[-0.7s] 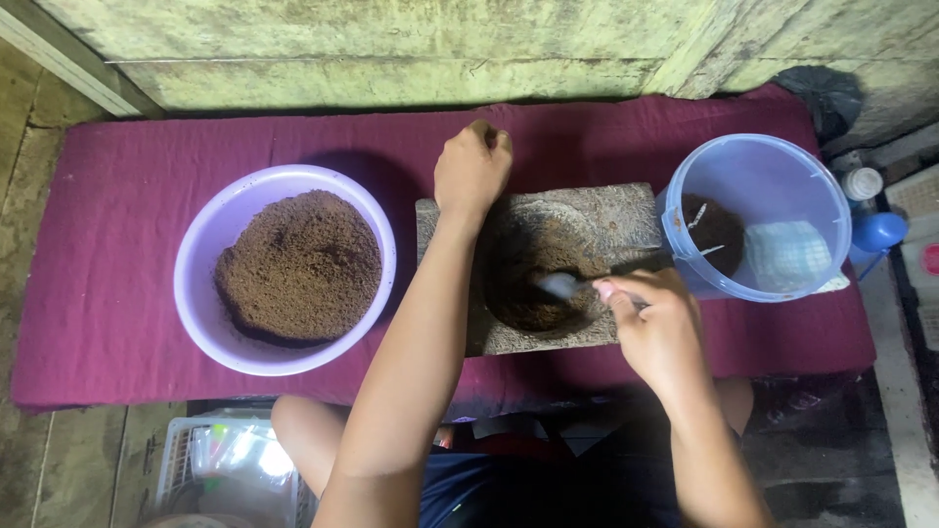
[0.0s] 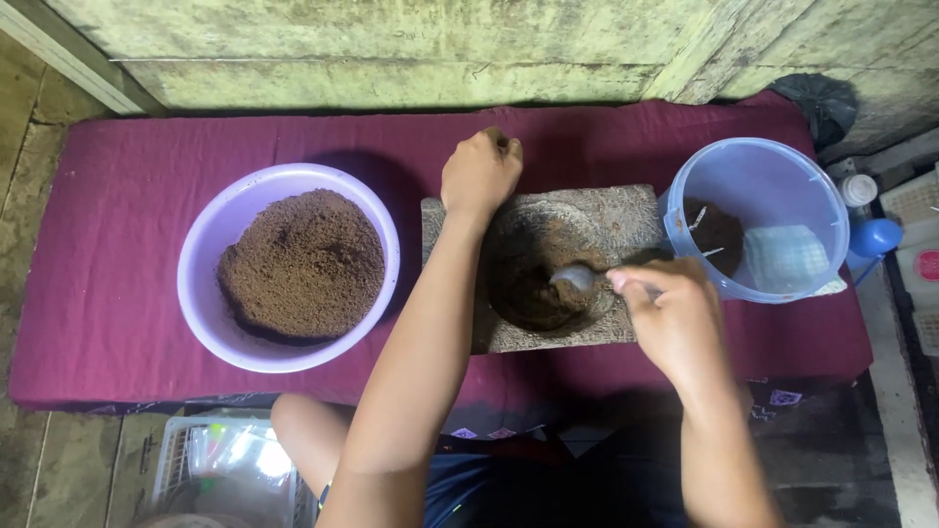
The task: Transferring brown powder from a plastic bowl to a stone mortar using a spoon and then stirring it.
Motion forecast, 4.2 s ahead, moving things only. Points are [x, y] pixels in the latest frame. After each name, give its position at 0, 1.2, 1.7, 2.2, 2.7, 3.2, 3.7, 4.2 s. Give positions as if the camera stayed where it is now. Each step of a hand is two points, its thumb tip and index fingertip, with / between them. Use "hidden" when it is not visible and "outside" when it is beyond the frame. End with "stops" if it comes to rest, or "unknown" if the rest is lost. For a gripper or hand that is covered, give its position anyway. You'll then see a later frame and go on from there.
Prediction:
metal spoon: [605, 279] [599, 270] [601, 263] [657, 260] [715, 255] [696, 245] [326, 243] [520, 213]
left hand: [511, 150]/[505, 151] [511, 147]/[508, 150] [511, 146]/[508, 150] [466, 121]/[482, 116] [488, 209]/[541, 191] [480, 223]/[536, 196] [205, 331]/[227, 274] [331, 204]/[323, 170]
right hand: [618, 283]/[607, 279] [601, 274]/[596, 276] [634, 263]/[616, 258] [696, 256]/[683, 248] [769, 254]/[750, 250] [750, 238]/[729, 237] [357, 251]/[332, 243] [551, 225]/[534, 208]

